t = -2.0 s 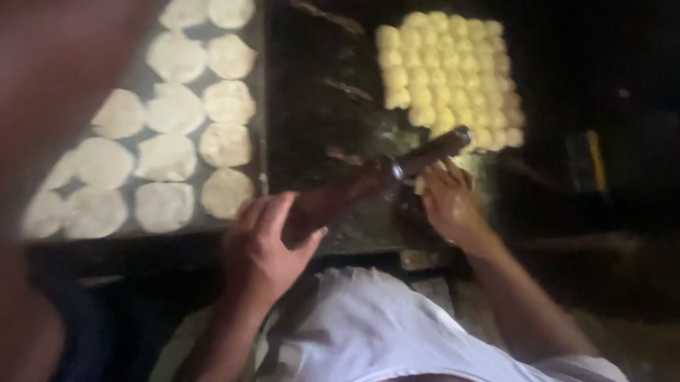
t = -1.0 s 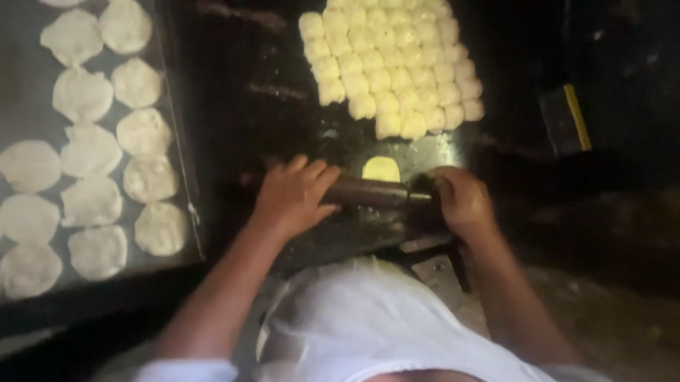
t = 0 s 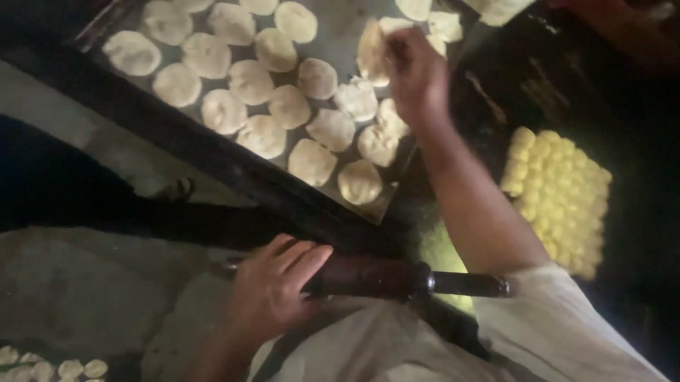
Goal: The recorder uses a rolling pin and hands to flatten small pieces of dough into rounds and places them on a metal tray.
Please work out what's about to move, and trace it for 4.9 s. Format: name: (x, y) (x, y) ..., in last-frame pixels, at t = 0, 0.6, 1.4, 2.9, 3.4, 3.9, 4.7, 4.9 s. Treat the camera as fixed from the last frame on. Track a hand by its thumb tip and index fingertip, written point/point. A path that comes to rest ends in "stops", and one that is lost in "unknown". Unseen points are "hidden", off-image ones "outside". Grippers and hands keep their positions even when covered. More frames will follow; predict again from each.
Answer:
dark wooden rolling pin: (359, 277) (351, 217) (485, 220) (382, 261) (315, 248) (394, 202) (482, 223) (490, 249)
small dough piece: (373, 51) (341, 34) stops
small dough piece: (512, 186) (512, 186) (508, 276) (408, 154) (362, 4) stops
small dough piece: (515, 170) (515, 170) (515, 170) (515, 170) (513, 164) (511, 158) (488, 264) (500, 267)
left hand: (333, 299)/(326, 248) (324, 237)/(315, 193) (457, 233)/(463, 195) (349, 277)/(353, 230) (284, 276)/(277, 233) (360, 216)/(364, 172) (463, 233)/(474, 200) (492, 255)/(490, 224)
right hand: (388, 52)/(387, 44) (545, 167)/(547, 152) (464, 293)/(503, 265) (429, 147)/(426, 133) (449, 23)/(433, 20) (513, 171)/(507, 155) (499, 304)/(514, 280) (561, 290)/(560, 288)

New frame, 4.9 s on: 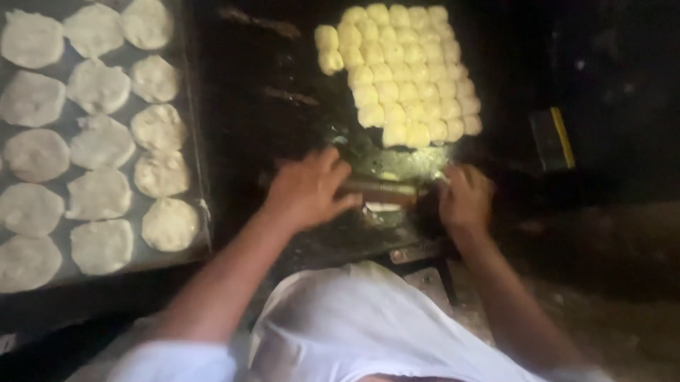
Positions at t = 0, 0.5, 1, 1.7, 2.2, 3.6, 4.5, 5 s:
dark wooden rolling pin: (361, 190) (341, 217) (208, 315) (145, 338) (201, 268) (326, 228) (144, 359) (114, 357)
small dough piece: (384, 197) (379, 192) (282, 175) outside stops
small dough piece: (330, 62) (330, 62) (330, 62) (330, 62) (341, 73) (372, 198) outside outside
left hand: (355, 204)/(340, 172) (325, 234)/(339, 204) (195, 346)/(150, 312) (141, 373)/(90, 354) (191, 305)/(144, 271) (308, 236)/(323, 212) outside/(93, 375) outside/(54, 370)
right hand: (448, 178)/(447, 176) (389, 185)/(391, 169) (283, 164)/(279, 147) outside (345, 71)/(334, 59) (385, 195)/(388, 182) outside (137, 27)/(139, 11)

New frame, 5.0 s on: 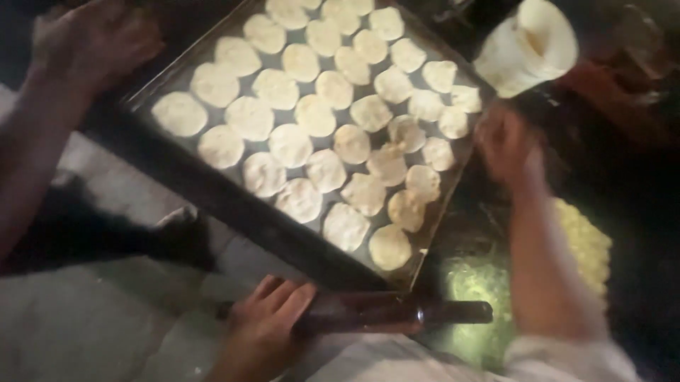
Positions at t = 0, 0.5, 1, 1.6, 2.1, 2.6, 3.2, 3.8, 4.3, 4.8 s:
dark wooden rolling pin: (353, 312) (392, 331) (383, 373) outside (474, 367) (482, 343) (488, 351) outside outside (405, 320)
metal tray of dough rounds: (319, 111) (319, 102) (330, 104) (377, 156) (377, 156) (377, 156) (377, 156) (377, 156) hidden hidden
small dough piece: (527, 201) (527, 201) (527, 201) (551, 210) (506, 320) (502, 354) (507, 336) (468, 333) (383, 257) (381, 252)
small dough piece: hidden hidden hidden hidden hidden (534, 277) (534, 277) (534, 277) (534, 277) (511, 295)
left hand: (315, 327)/(311, 288) (358, 345)/(353, 295) outside/(342, 350) outside outside/(437, 351) (461, 359)/(461, 319) (467, 358)/(482, 324) outside outside/(370, 363) (378, 341)/(370, 301)
right hand: (483, 129)/(488, 122) (429, 194)/(430, 206) (433, 175)/(440, 182) (509, 211)/(523, 184) (511, 349)/(526, 325) outside/(519, 381) (551, 368)/(549, 358) (494, 330)/(490, 314) (411, 275)/(407, 251) (513, 311)/(526, 288)

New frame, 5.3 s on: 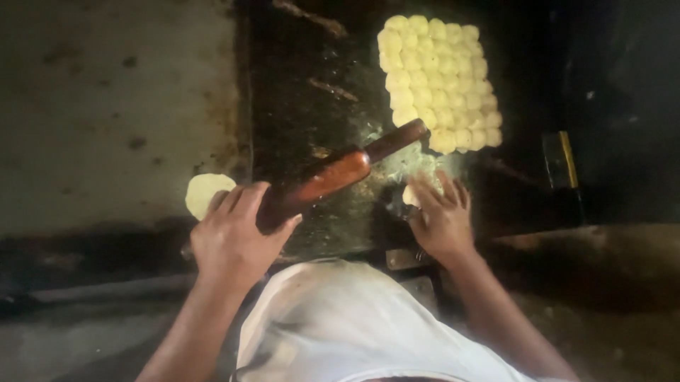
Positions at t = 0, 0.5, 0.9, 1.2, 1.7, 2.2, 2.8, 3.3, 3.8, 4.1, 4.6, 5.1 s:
dark wooden rolling pin: (311, 187) (394, 200) (391, 205) (366, 249) (246, 278) (223, 273) (213, 280) (220, 276) (200, 267) (232, 228) (339, 167) (392, 171)
small dough piece: (414, 194) (412, 189) (415, 185) (405, 198) (267, 171) (199, 155) (203, 132) (202, 150) (208, 148) stops
small dough piece: hidden (400, 117) (400, 117) (400, 117) (400, 117) (400, 117) (400, 117) (400, 117) (396, 119) (416, 118) (403, 198) (404, 198)
left hand: (294, 219)/(263, 185) (375, 220)/(373, 174) (369, 221)/(380, 184) (330, 267)/(353, 223) (218, 306)/(180, 275) (202, 308)/(164, 275) (198, 312)/(152, 279) (207, 311)/(164, 277) (187, 303)/(142, 279) (216, 260)/(178, 231) (314, 202)/(298, 160) (389, 158)/(371, 133)
right hand: (417, 211)/(413, 179) (469, 192)/(472, 183) (458, 195)/(455, 186) (423, 195)/(418, 183) (284, 176)/(275, 164) (215, 162)/(196, 148) (213, 133)/(216, 127) (211, 159)/(213, 152) (335, 134)/(331, 121) (412, 122)/(406, 111) (389, 235)/(404, 191) (473, 152)/(470, 153)

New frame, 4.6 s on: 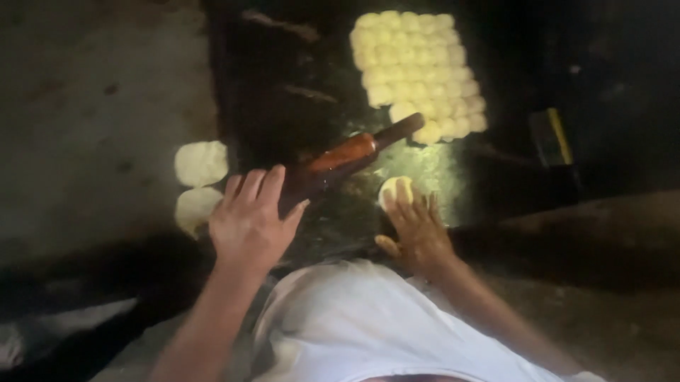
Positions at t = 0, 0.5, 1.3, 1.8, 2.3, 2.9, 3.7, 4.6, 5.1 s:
dark wooden rolling pin: (321, 170) (380, 167) (274, 271) (205, 304) (236, 236) (327, 167) (352, 221) (191, 276) (217, 221)
small dough piece: (395, 193) (396, 193) (367, 202) (185, 116) stops
small dough piece: (379, 97) (379, 97) (379, 97) (379, 97) (407, 96) (387, 191) (389, 191) (180, 67) (180, 67)
small dough piece: hidden hidden hidden hidden (365, 79) (365, 79) (365, 79) (365, 79) (405, 98)
left hand: (301, 207)/(279, 168) (374, 156)/(355, 132) (260, 302)/(222, 261) (200, 340)/(155, 311) (213, 270)/(185, 233) (311, 198)/(297, 160) (329, 224)/(345, 206) (178, 313)/(134, 284) (198, 254)/(157, 223)
right hand: (384, 231)/(394, 186) (460, 141)/(458, 142) (368, 189)/(370, 179) (223, 143)/(207, 139) (400, 105)/(395, 87) (380, 239)/(377, 195) (400, 181)/(400, 164) (242, 80)/(233, 70) (405, 104)/(407, 91)

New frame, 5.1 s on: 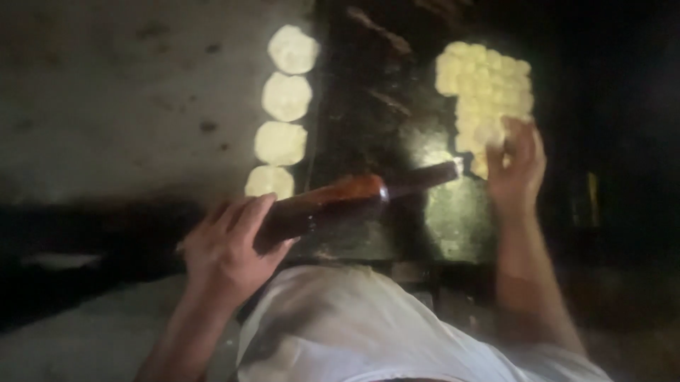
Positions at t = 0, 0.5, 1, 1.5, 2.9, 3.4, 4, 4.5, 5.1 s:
dark wooden rolling pin: (321, 209) (404, 173) (435, 186) (405, 255) (314, 182) (407, 190) (412, 209) (349, 255) (251, 251)
small dough piece: (491, 136) (444, 210) (443, 211) (438, 208) (297, 11) stops
small dough piece: (447, 85) (447, 85) (447, 85) (447, 85) (447, 188) (437, 212) (438, 190) (415, 191) outside
left hand: (290, 236)/(271, 197) (383, 196)/(377, 154) (441, 182)/(424, 150) (353, 270)/(382, 224) (285, 218)/(265, 179) (381, 198)/(377, 158) (389, 223)/(406, 190) (318, 283)/(307, 233) (226, 281)/(197, 250)
right hand: (493, 142)/(500, 131) (430, 248)/(440, 215) (513, 189)/(515, 185) (449, 218)/(452, 199) (446, 201)/(462, 176) (456, 238)/(448, 231) (466, 200)/(466, 186) (427, 176)/(426, 168) (344, 13)/(335, 2)

